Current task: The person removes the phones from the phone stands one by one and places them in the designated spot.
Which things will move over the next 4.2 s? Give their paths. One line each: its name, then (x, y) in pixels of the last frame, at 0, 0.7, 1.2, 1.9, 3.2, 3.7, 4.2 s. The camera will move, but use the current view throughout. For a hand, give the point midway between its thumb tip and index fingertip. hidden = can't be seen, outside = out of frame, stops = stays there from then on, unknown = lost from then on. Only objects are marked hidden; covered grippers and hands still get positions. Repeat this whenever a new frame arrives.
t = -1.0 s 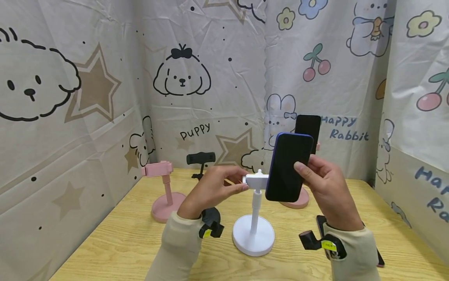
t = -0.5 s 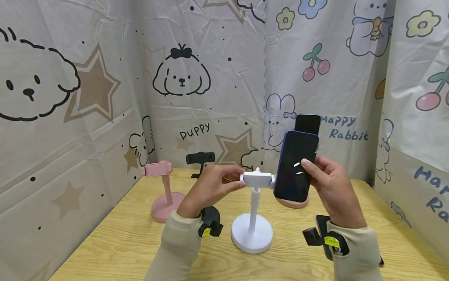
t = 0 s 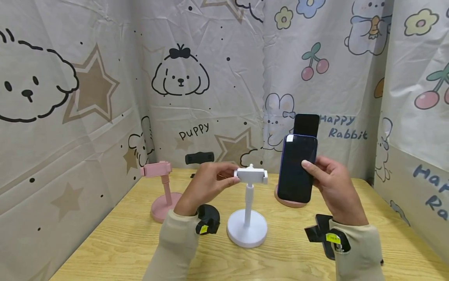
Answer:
blue-edged phone: (297, 169) (292, 175) (295, 197) (300, 221) (302, 233) stops
white phone stand: (248, 207) (241, 202) stops
left hand: (235, 175) (227, 170) stops
right hand: (294, 159) (289, 166) (290, 183) (295, 201) (294, 216) (288, 221) (288, 224)

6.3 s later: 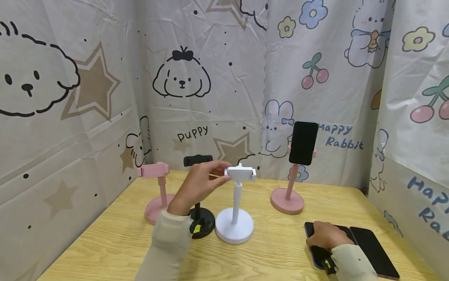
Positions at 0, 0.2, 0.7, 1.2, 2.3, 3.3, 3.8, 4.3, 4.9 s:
light teal-edged phone: (303, 143) (303, 143) (303, 143) (303, 143) (304, 144) (302, 144) (301, 146) (302, 151) (304, 158)
pink phone stand: (292, 180) (292, 180) (292, 180) (292, 180) (293, 179) (291, 181) (289, 184) (290, 190) (289, 200)
left hand: (226, 172) (226, 171) (231, 165) (286, 193) (281, 146) (283, 143) (282, 147) (282, 152) (283, 161)

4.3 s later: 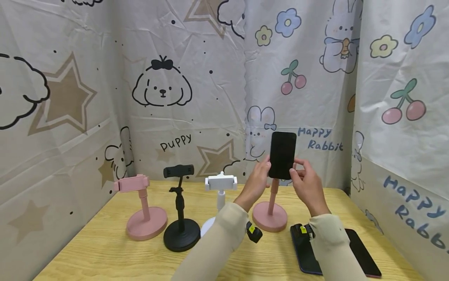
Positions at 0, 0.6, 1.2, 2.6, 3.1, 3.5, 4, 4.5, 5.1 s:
light teal-edged phone: (282, 155) (282, 163) (277, 173) (254, 197) (239, 207) (227, 212) stops
pink phone stand: (274, 194) (273, 205) (268, 219) (248, 248) (236, 257) (225, 264) stops
left hand: (263, 157) (264, 166) (259, 180) (233, 205) (219, 214) (209, 220) (206, 220) (206, 220) (205, 223)
right hand: (286, 163) (287, 169) (282, 181) (265, 206) (253, 213) (244, 220) (243, 221) (243, 222) (239, 219)

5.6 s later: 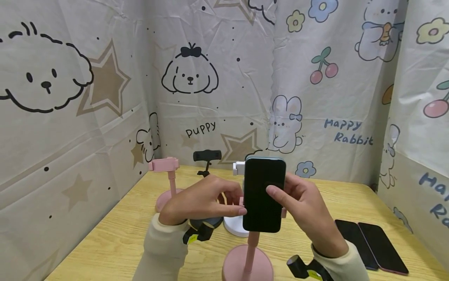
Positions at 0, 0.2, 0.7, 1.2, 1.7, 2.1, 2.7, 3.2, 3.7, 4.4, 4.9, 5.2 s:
light teal-edged phone: (264, 194) (264, 194) (264, 195) (263, 195) (264, 194) (266, 194) (268, 196) (268, 197) (266, 198) (263, 197) (302, 184) (319, 175)
right hand: (262, 182) (261, 182) (260, 182) (259, 181) (259, 180) (261, 182) (265, 183) (266, 186) (264, 185) (261, 182) (298, 168) (315, 161)

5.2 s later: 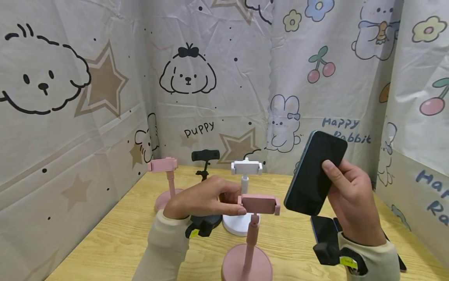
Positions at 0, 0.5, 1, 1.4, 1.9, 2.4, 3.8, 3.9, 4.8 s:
light teal-edged phone: (316, 173) (314, 172) (306, 181) (302, 193) (298, 210) (298, 221) (298, 232) stops
right hand: (312, 160) (310, 161) (300, 172) (295, 179) (290, 189) (286, 202) (283, 217) stops

